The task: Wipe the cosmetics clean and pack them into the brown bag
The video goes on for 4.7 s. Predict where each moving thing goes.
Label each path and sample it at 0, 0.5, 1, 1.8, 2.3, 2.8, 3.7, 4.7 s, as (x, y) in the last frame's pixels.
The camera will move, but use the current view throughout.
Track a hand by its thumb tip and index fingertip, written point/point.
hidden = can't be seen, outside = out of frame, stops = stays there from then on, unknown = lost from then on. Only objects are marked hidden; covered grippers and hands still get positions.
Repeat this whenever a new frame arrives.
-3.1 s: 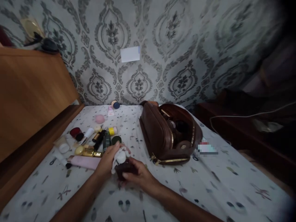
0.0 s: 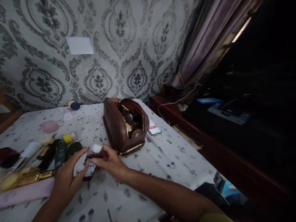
amber bottle with white cap: (91, 165) (99, 162) (99, 159) (87, 160) (87, 161) (90, 161) (94, 164) (96, 165)
white wipe: (85, 162) (93, 169) (91, 170) (68, 156) (72, 157) (76, 158) (79, 160) (89, 158)
left hand: (88, 162)/(89, 150) (97, 174)/(95, 150) (95, 169)/(100, 154) (76, 151)/(77, 153) (81, 153)/(81, 160) (84, 156)/(83, 155) (84, 159)/(87, 148) (96, 155)/(96, 154)
right hand: (92, 161)/(93, 153) (93, 158)/(91, 155) (99, 148)/(100, 151) (96, 158)/(99, 153) (89, 170)/(92, 160) (88, 168)/(89, 151) (88, 173)/(93, 155) (87, 177)/(90, 162)

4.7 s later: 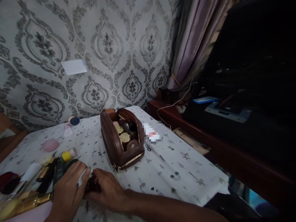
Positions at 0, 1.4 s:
amber bottle with white cap: (92, 184) (96, 188)
right hand: (83, 199)/(87, 181) (87, 196)/(87, 187)

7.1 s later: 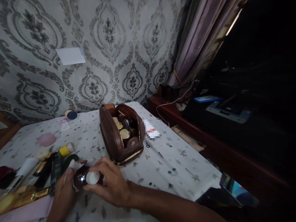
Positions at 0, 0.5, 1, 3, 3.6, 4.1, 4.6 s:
amber bottle with white cap: (84, 178) (90, 178) (90, 177) (91, 155) (110, 129) (124, 116) (126, 130)
white wipe: (70, 168) (81, 177) (79, 177) (74, 174) (111, 139) (130, 158) (143, 178)
left hand: (75, 164)/(84, 164) (82, 175)/(84, 166) (85, 173)/(87, 166) (77, 165)/(83, 173) (116, 139)/(109, 120) (124, 156)/(129, 148) (126, 173)/(135, 169)
right hand: (81, 193)/(87, 173) (81, 186)/(84, 171) (79, 191)/(88, 179) (100, 147)/(106, 138) (92, 119)/(106, 118) (129, 100)/(131, 104) (129, 126)/(131, 131)

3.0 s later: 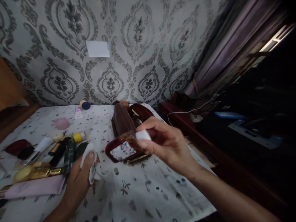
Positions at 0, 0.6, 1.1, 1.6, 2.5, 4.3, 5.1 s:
amber bottle with white cap: (126, 147) (139, 126) (154, 117) (149, 132) (146, 141) (146, 136) (146, 136)
white wipe: (90, 162) (133, 136) (148, 158) (156, 181) hidden (106, 165) (75, 148)
left hand: (95, 153)/(97, 162) (138, 136)/(132, 116) (143, 155)/(147, 149) (138, 173)/(147, 170) (141, 174)/(145, 171) (96, 170)/(107, 160) (75, 149)/(70, 149)
right hand: (135, 142)/(136, 134) (132, 113)/(139, 114) (163, 101)/(164, 105) (152, 127)/(153, 132) (149, 135)/(149, 141) (117, 154)/(123, 161) (82, 152)/(85, 159)

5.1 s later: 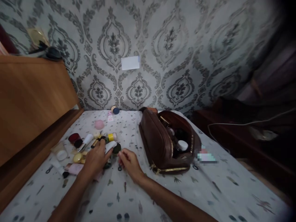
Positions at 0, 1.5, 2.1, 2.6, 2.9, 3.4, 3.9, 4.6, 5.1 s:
white wipe: (110, 147) (109, 117) (117, 109) (113, 120) (114, 153) (138, 162) (121, 163) (119, 169) (120, 167)
cream jar with blue lid: (115, 110) (115, 110) (116, 114) (117, 121) (121, 156) (125, 159) (130, 161) (131, 165) (131, 160)
left hand: (110, 147)/(106, 147) (109, 121)/(107, 117) (118, 111)/(118, 108) (120, 117)/(116, 114) (117, 152)/(115, 142) (141, 163)/(141, 153) (125, 145)/(131, 149) (127, 150)/(124, 156) (126, 149)/(126, 155)
right hand: (117, 151)/(118, 158) (116, 155)/(115, 160) (116, 157)/(115, 160) (121, 156)/(125, 143) (115, 168)/(123, 142) (126, 167)/(125, 161) (121, 171)/(126, 151) (121, 173)/(128, 153) (125, 166)/(131, 147)

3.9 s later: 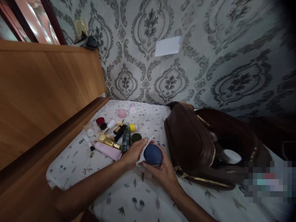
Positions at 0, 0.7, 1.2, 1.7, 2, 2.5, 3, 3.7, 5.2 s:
white wipe: (142, 154) (140, 159) (141, 157) (142, 149) (142, 145) (142, 148) (141, 153) (137, 159) (144, 155)
cream jar with blue lid: (152, 155) (152, 159) (152, 154) (149, 157) (146, 157) (147, 153) (150, 154) (148, 155) (155, 149)
left hand: (150, 137)/(155, 144) (152, 143)/(147, 148) (151, 142)/(148, 148) unknown
right hand: (142, 161)/(148, 144) (142, 163)/(151, 147) (146, 158)/(155, 142) (146, 165)/(154, 146) (146, 169)/(152, 148) (148, 161)/(153, 144) (146, 162)/(150, 144) (147, 162)/(152, 143) (152, 155)/(159, 145)

